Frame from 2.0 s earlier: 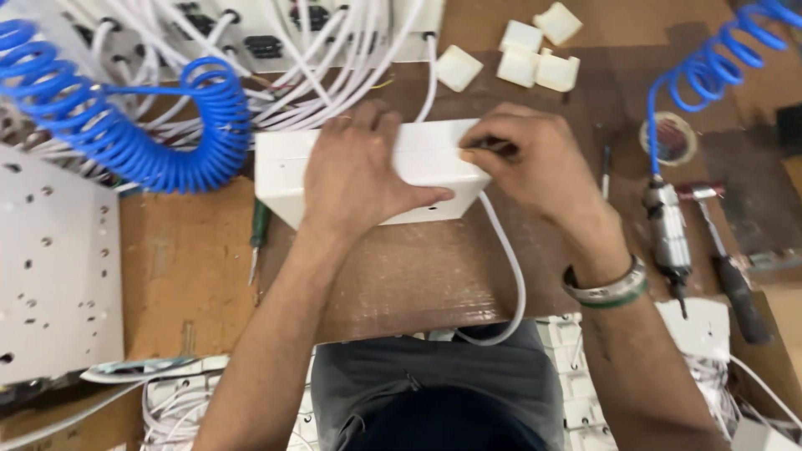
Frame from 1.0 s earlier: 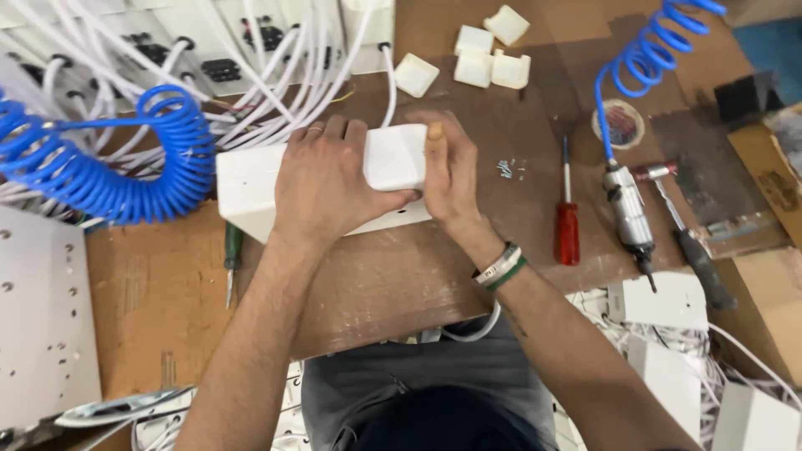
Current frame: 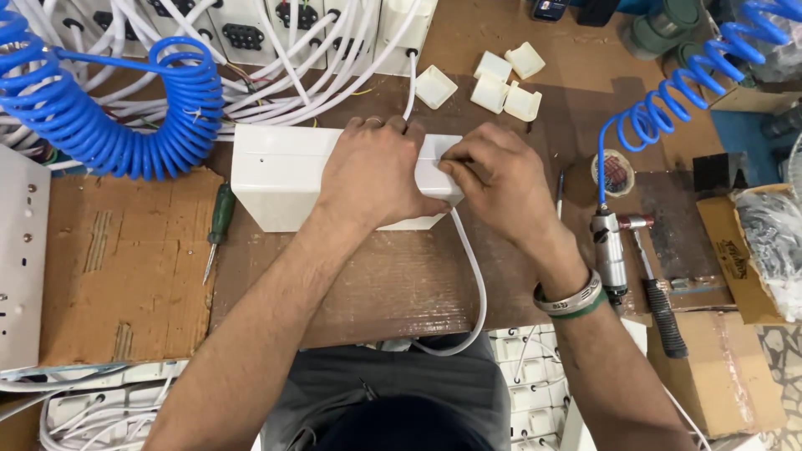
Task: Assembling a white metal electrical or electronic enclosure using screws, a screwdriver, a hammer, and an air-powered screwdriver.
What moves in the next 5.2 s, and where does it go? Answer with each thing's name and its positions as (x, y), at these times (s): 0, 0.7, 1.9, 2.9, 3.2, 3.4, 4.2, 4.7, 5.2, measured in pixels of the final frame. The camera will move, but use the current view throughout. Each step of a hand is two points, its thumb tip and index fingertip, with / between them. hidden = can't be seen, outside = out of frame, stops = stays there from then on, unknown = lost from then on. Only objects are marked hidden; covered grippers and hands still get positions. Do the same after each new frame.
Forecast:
left hand: (438, 207)/(410, 137) (432, 209)/(408, 136) (444, 213)/(412, 145) (446, 210)/(412, 148) (444, 211)/(412, 146) (445, 211)/(413, 147) (446, 211)/(413, 151) stops
right hand: (443, 164)/(446, 160) (467, 140)/(436, 134) (466, 154)/(469, 149) (451, 169)/(452, 164) (454, 175)/(456, 165) (457, 176)/(454, 162) (458, 176)/(458, 156) (453, 174)/(456, 168) (460, 175)/(454, 166)

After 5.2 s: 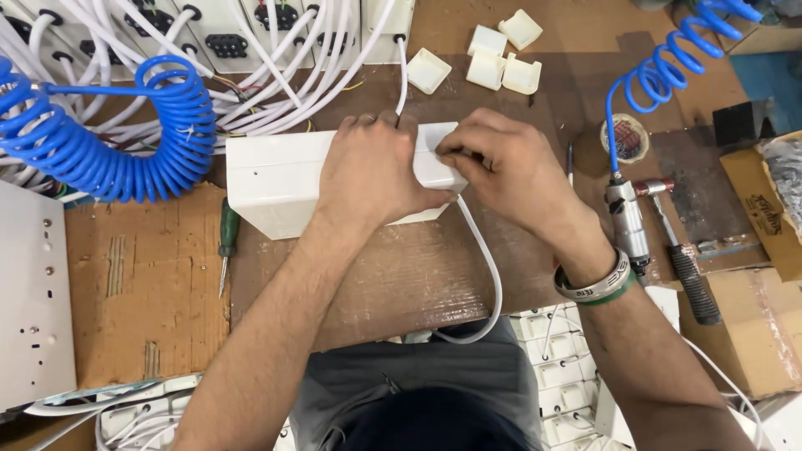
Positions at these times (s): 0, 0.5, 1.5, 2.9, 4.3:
silver air-powered screwdriver: (627, 225) (627, 225) (632, 220) (506, 41) (494, 47)
left hand: (440, 199)/(400, 144) (443, 204)/(402, 141) (447, 201)/(400, 137) (458, 185)/(386, 148) (459, 184)/(391, 147)
right hand: (450, 162)/(442, 153) (448, 162)/(450, 154) (598, 213)/(627, 204) outside (424, 82)/(445, 49)

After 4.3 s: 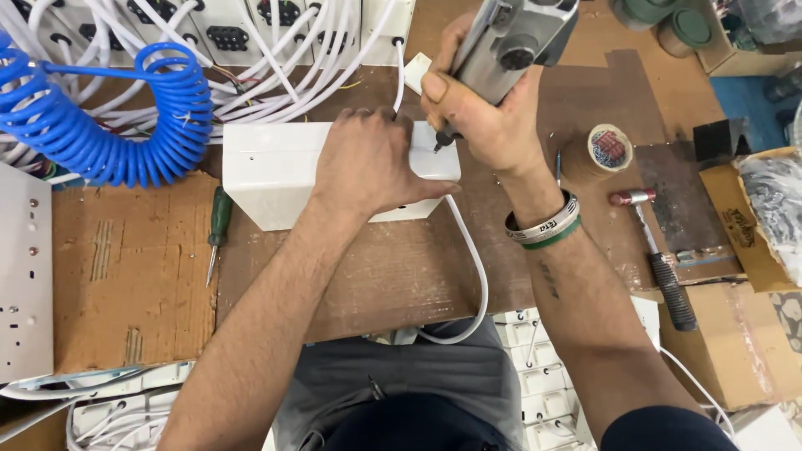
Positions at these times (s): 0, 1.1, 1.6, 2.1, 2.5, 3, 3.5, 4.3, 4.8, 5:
white metal enclosure: (340, 173) (340, 181) (359, 191) (426, 217) (336, 194) (348, 190) (347, 189) (347, 192) (338, 195) (335, 193)
silver air-powered screwdriver: (496, 56) (521, 59) (544, 69) (562, 77) (573, 82) (556, 83) (546, 75) (632, 234) (628, 252) (621, 250)
left hand: (455, 188)/(390, 150) (458, 192)/(399, 147) (451, 198)/(432, 145) (494, 229)/(460, 191) (461, 198)/(394, 164) (468, 207)/(403, 158) (466, 204)/(402, 159) (453, 217)/(408, 143) (447, 219)/(403, 148) (447, 218)/(403, 148)
right hand: (428, 87)/(449, 57) (426, 96)/(444, 71) (326, 123)/(341, 98) unknown

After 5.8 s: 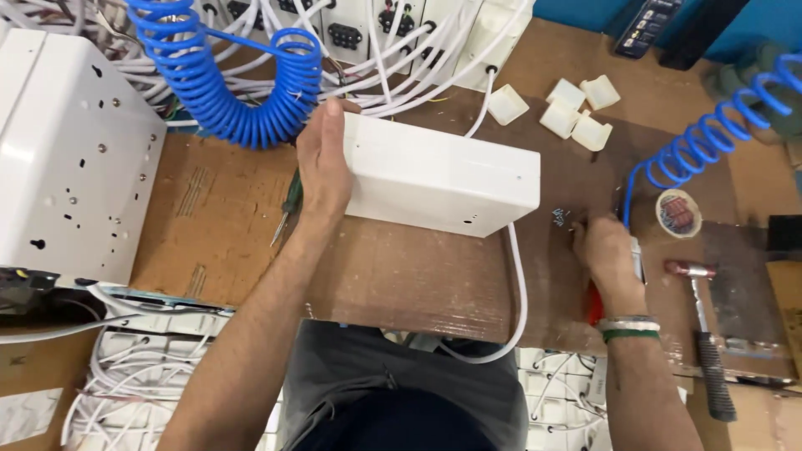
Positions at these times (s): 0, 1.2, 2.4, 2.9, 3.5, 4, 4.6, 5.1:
white metal enclosure: (436, 175) (446, 201) (457, 192) stops
left hand: (334, 111)/(362, 111) (346, 131)/(379, 130) (345, 132)/(382, 132) (346, 136)/(384, 133) (348, 131)/(383, 131) (349, 134)/(384, 131) (366, 133)/(397, 133) (397, 146)/(405, 138)
right hand: (573, 227)/(589, 229) (387, 170)/(378, 167) (387, 169)/(382, 163) (390, 172)/(388, 167) (397, 178)/(391, 159) (388, 173)/(384, 165) (393, 172)/(390, 166) (490, 178)/(504, 155)

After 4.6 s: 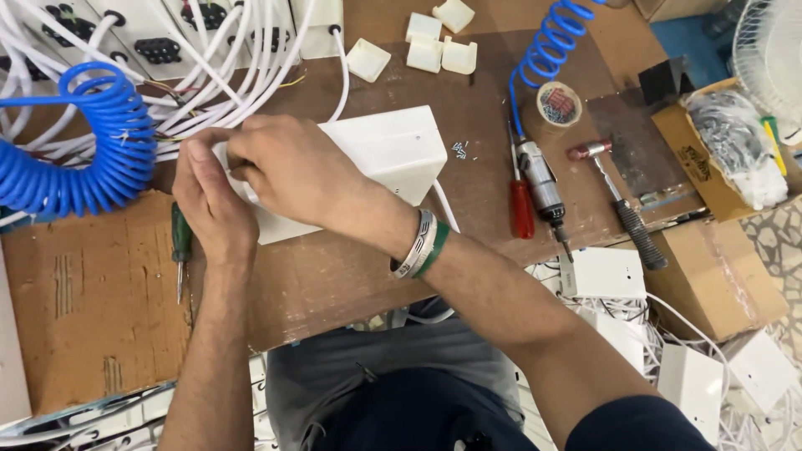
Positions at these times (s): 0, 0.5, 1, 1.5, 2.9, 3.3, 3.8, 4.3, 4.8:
silver air-powered screwdriver: (541, 185) (541, 185) (554, 187) (478, 79) (196, 60) (181, 70) (164, 72) (159, 77) (175, 76)
left hand: (194, 148)/(238, 133) (232, 149)/(244, 135) (249, 156)/(243, 152) (286, 165)/(236, 138) (244, 164)/(238, 142) (246, 168)/(233, 139) (244, 168)/(237, 149) stops
right hand: (252, 175)/(247, 170) (350, 143)/(353, 114) (545, 180)/(562, 182) (477, 67)/(441, 75) (156, 98)/(128, 71) (136, 118)/(121, 90) (127, 117)/(117, 97) (129, 115)/(111, 90) (149, 110)/(136, 91)

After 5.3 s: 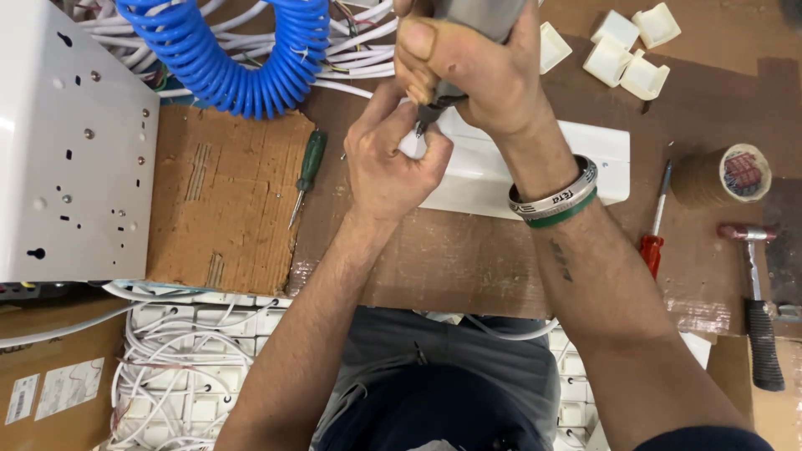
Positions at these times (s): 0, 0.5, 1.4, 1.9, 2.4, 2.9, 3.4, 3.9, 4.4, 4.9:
white metal enclosure: (514, 168) (513, 169) (514, 169) (514, 168) (508, 170) (500, 183) (477, 219) (453, 247) (477, 227) (419, 206)
silver air-powered screwdriver: (471, 25) (467, 29) (463, 33) (467, 36) (451, 29) (731, 223) (712, 265) stops
small metal screw: (419, 137) (418, 137) hidden hidden hidden hidden (382, 224) hidden hidden hidden
left hand: (429, 130)/(430, 110) (430, 130)/(430, 107) (431, 132)/(432, 113) (430, 134)/(431, 112) (435, 135)/(432, 114) (420, 181)/(410, 119) (358, 185)/(374, 166) (386, 266)/(365, 230) (414, 269)/(391, 178) (370, 248)/(335, 189)
right hand: (410, 39)/(404, 15) (405, 44)/(406, 30) (401, 53)/(403, 37) (402, 55)/(407, 49) (391, 43)/(398, 29) (698, 226)/(750, 213) (635, 228)/(584, 225) (525, 295)/(548, 246) (503, 281)/(542, 258) (482, 303)/(568, 209)

